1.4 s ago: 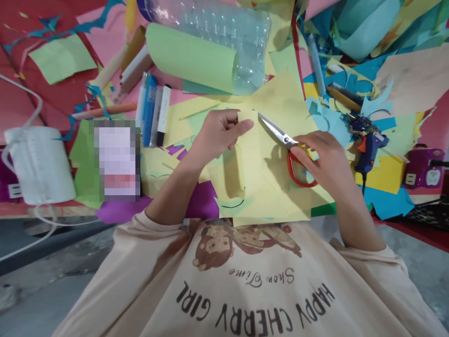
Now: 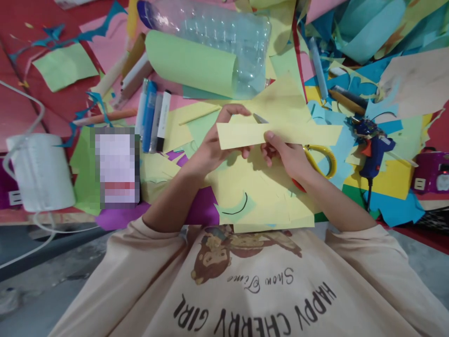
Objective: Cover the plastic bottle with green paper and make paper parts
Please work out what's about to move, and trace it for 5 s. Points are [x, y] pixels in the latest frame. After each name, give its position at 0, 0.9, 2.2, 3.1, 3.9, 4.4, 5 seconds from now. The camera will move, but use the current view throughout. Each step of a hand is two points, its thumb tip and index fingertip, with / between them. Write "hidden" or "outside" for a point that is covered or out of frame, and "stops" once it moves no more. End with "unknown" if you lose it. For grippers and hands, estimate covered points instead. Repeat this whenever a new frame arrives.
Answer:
left hand: [239, 130]/[245, 122] [253, 132]/[249, 130] [249, 134]/[248, 126] [251, 130]/[248, 123] [245, 128]/[235, 139] [244, 126]/[233, 144] [242, 131]/[232, 150]
right hand: [265, 130]/[264, 150] [267, 128]/[263, 141] [264, 132]/[268, 144] [268, 131]/[271, 143] [271, 127]/[273, 140] [272, 126]/[275, 140] [266, 133]/[271, 145]

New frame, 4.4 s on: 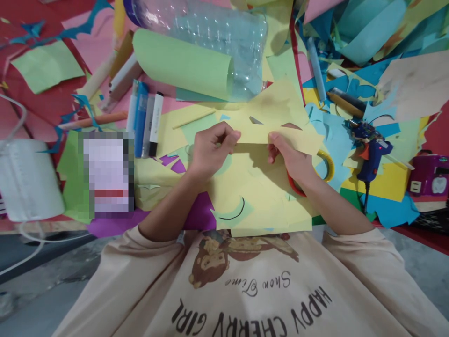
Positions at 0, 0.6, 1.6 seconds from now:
yellow paper strip: [276, 137] [269, 144] [260, 144]
left hand: [241, 131]/[229, 148] [239, 136]/[228, 155] [244, 139]/[236, 158]
right hand: [269, 131]/[272, 144] [263, 139]/[268, 150] [269, 140]/[271, 155]

